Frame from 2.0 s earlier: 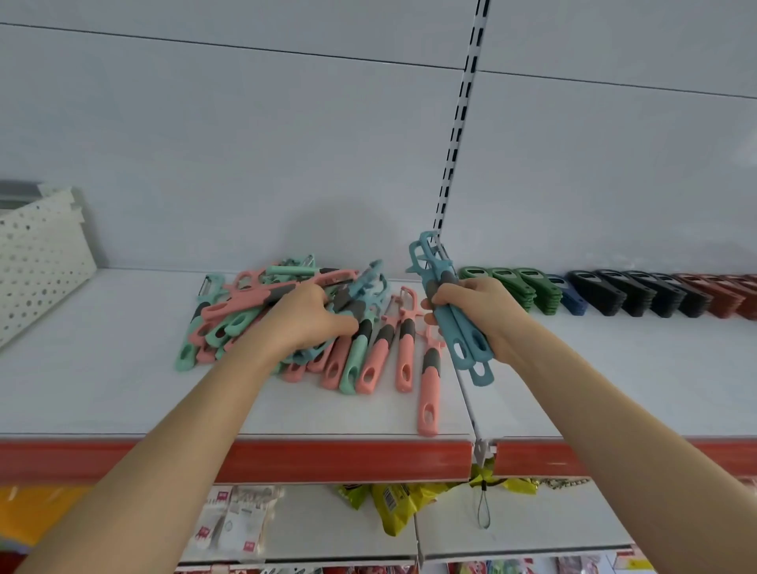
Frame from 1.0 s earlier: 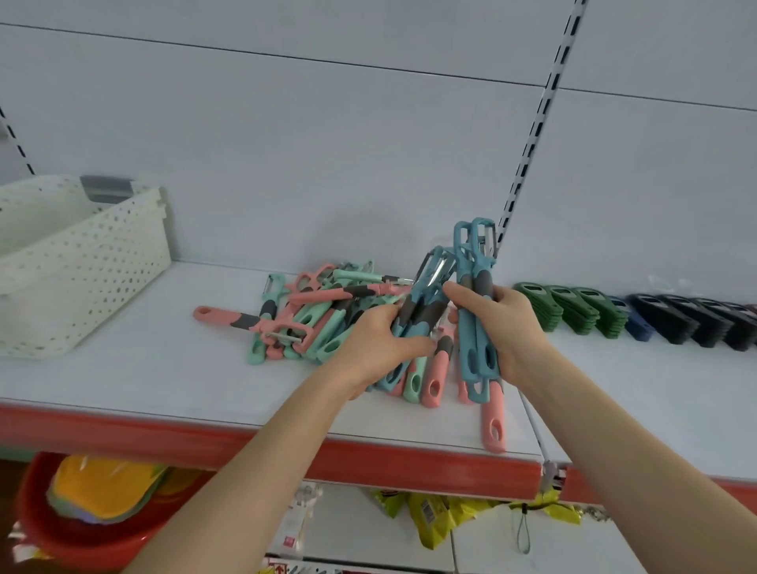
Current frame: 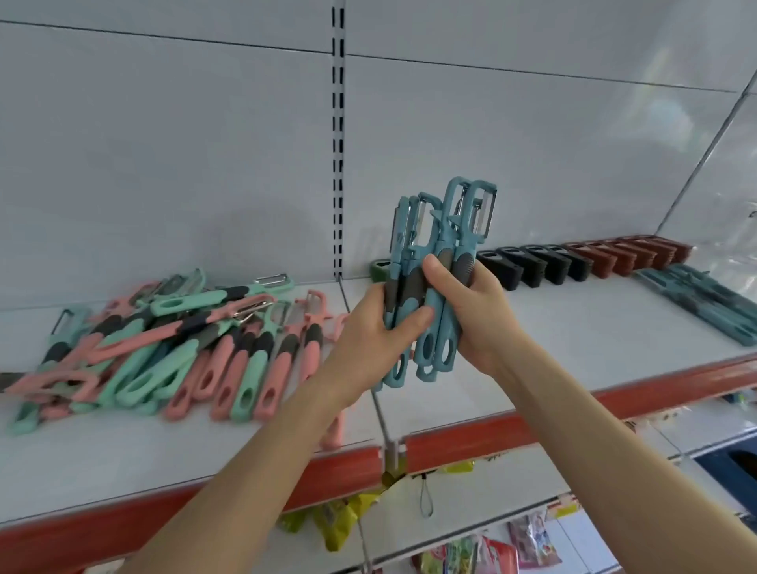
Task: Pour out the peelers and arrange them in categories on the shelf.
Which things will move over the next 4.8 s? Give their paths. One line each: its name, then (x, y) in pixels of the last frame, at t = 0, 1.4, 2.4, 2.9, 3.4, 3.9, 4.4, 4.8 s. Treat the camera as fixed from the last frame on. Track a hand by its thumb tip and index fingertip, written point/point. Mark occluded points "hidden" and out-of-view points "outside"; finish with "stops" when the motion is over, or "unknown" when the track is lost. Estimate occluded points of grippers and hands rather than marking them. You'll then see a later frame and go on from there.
bunch of blue peelers: (457, 275) (670, 283) outside outside stops
bunch of blue peelers: (408, 289) (630, 289) (753, 294) (746, 298) stops
left hand: (432, 301)/(418, 287) (648, 319)/(633, 292) (738, 283)/(725, 284) (753, 296)/(722, 284) outside/(745, 282) outside/(752, 289) outside/(756, 290) outside/(754, 290)
right hand: (423, 257)/(415, 263) (623, 268)/(621, 280) (736, 276)/outside (734, 275)/(729, 280) (739, 291)/(711, 277) (732, 289)/(707, 280) (740, 288)/(715, 279) (744, 292)/(718, 279)

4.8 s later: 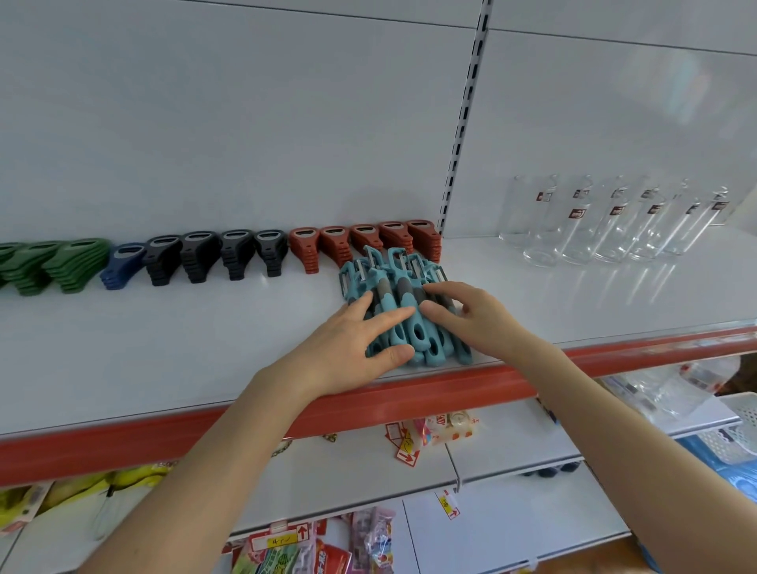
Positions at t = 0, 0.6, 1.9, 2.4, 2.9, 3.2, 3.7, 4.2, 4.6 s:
left hand: (416, 347)/(419, 299) (347, 336)/(339, 283) outside outside outside outside outside outside outside
right hand: (419, 301)/(419, 281) (379, 271)/(384, 245) outside outside outside outside outside outside outside

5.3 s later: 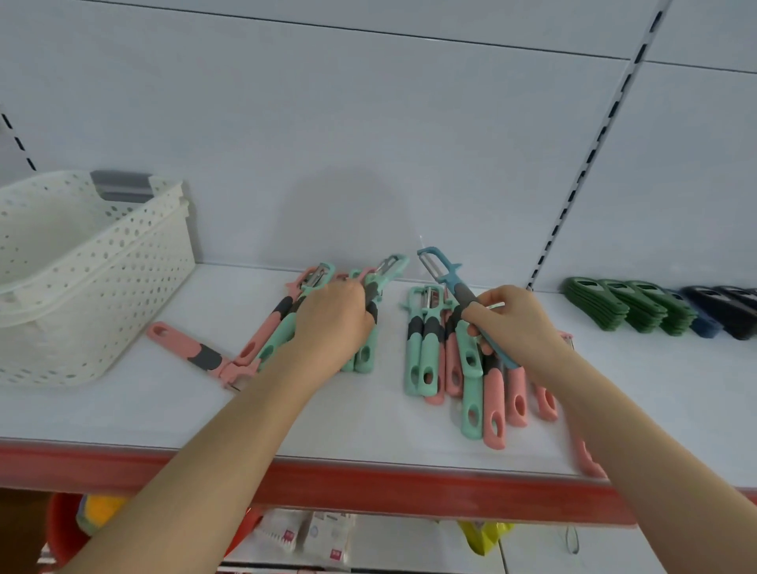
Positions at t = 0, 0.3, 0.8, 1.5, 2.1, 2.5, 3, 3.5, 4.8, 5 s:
blue peeler: (467, 303) (484, 311) (490, 310) (499, 310) (518, 307) (504, 299) (480, 274) outside outside outside
bunch of mint green peelers: (368, 308) (375, 315) (384, 316) (412, 313) (419, 320) (371, 272) (341, 264) (626, 347) outside outside
left hand: (360, 299)/(352, 298) (376, 323)/(363, 322) (378, 334)/(366, 317) (426, 327)/(425, 322) (423, 341)/(414, 329) (386, 288)/(399, 288) (366, 286)/(371, 277) (666, 374)/(661, 362) outside outside
right hand: (466, 310)/(468, 312) (482, 322)/(485, 321) (486, 321)/(492, 318) (482, 320)/(492, 332) (498, 320)/(507, 327) (486, 316)/(496, 323) (464, 282)/(472, 284) outside outside outside

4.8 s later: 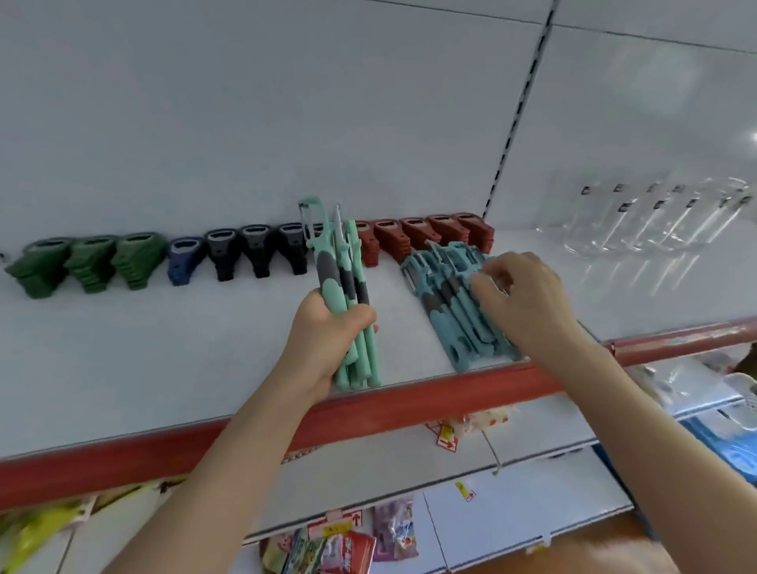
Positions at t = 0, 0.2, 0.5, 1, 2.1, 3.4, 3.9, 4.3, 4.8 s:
blue peeler: (479, 293) (503, 291) (503, 291) (503, 291) (503, 291) hidden hidden hidden hidden
bunch of mint green peelers: (344, 296) (335, 281) (337, 291) (342, 305) (346, 324) (349, 294) stops
left hand: (371, 309)/(365, 300) (378, 304)/(356, 284) (370, 292)/(346, 269) (344, 290)/(340, 288) (339, 346)/(331, 306) (74, 479)/(79, 459) unknown
right hand: (474, 267)/(483, 273) (403, 273)/(406, 291) (355, 283)/(346, 295) (349, 305)/(347, 304) (362, 321)/(378, 301) (157, 346)/(175, 300) outside outside outside

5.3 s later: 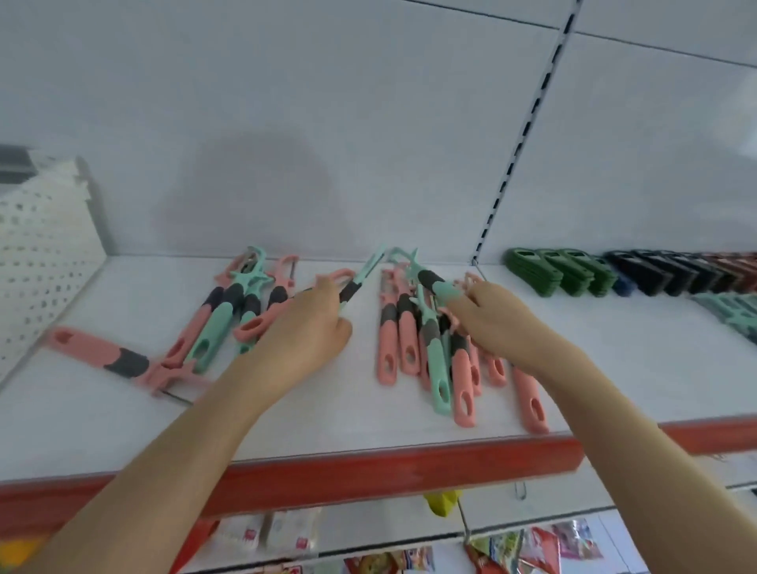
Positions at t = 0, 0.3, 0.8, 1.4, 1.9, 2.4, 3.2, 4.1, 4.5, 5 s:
bunch of mint green peelers: (347, 293) (318, 291) (222, 295) (263, 308) (279, 313) (287, 275) (580, 329) outside outside outside
bunch of mint green peelers: (438, 286) (428, 316) (395, 290) (465, 275) (425, 320) (470, 274) (709, 327) outside outside outside
left hand: (333, 312)/(342, 279) (310, 301)/(306, 296) (227, 301)/(207, 305) (290, 324)/(264, 313) (287, 325)/(278, 336) (297, 299)/(299, 299) (600, 365)/(598, 357) outside outside outside
right hand: (447, 293)/(466, 321) (414, 356)/(459, 360) (397, 317)/(407, 339) (459, 318)/(475, 326) (434, 342)/(468, 339) (470, 302)/(464, 315) (690, 354)/(684, 362) outside outside outside

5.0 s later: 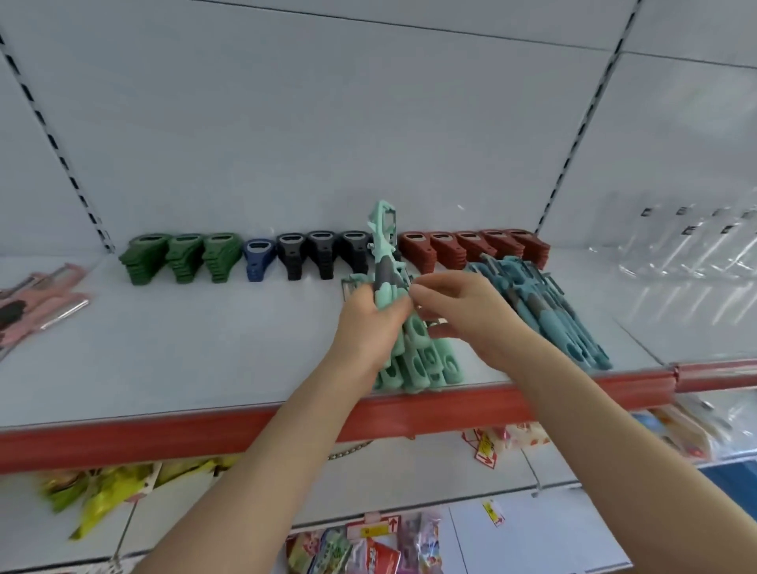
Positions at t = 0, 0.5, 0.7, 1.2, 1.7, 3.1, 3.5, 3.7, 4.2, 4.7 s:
bunch of mint green peelers: (412, 349) (412, 349) (412, 349) (397, 336) (394, 337) (390, 323) stops
bunch of mint green peelers: (389, 284) (398, 302) (396, 317) (388, 319) (389, 326) (385, 326) (385, 326) (385, 326) (385, 326) hidden
left hand: (413, 294)/(412, 292) (403, 299)/(399, 319) (375, 302)/(384, 311) (419, 382)/(413, 310) (410, 385)/(405, 318) (383, 351)/(381, 320) (397, 353)/(380, 313) (381, 355)/(354, 313) outside outside
right hand: (410, 286)/(401, 290) (415, 310)/(417, 302) (411, 311)/(412, 303) (413, 385)/(396, 316) (421, 377)/(406, 314) (403, 298)/(403, 275) (405, 296)/(405, 281) (384, 279)/(382, 267) (68, 313)/(97, 289) outside

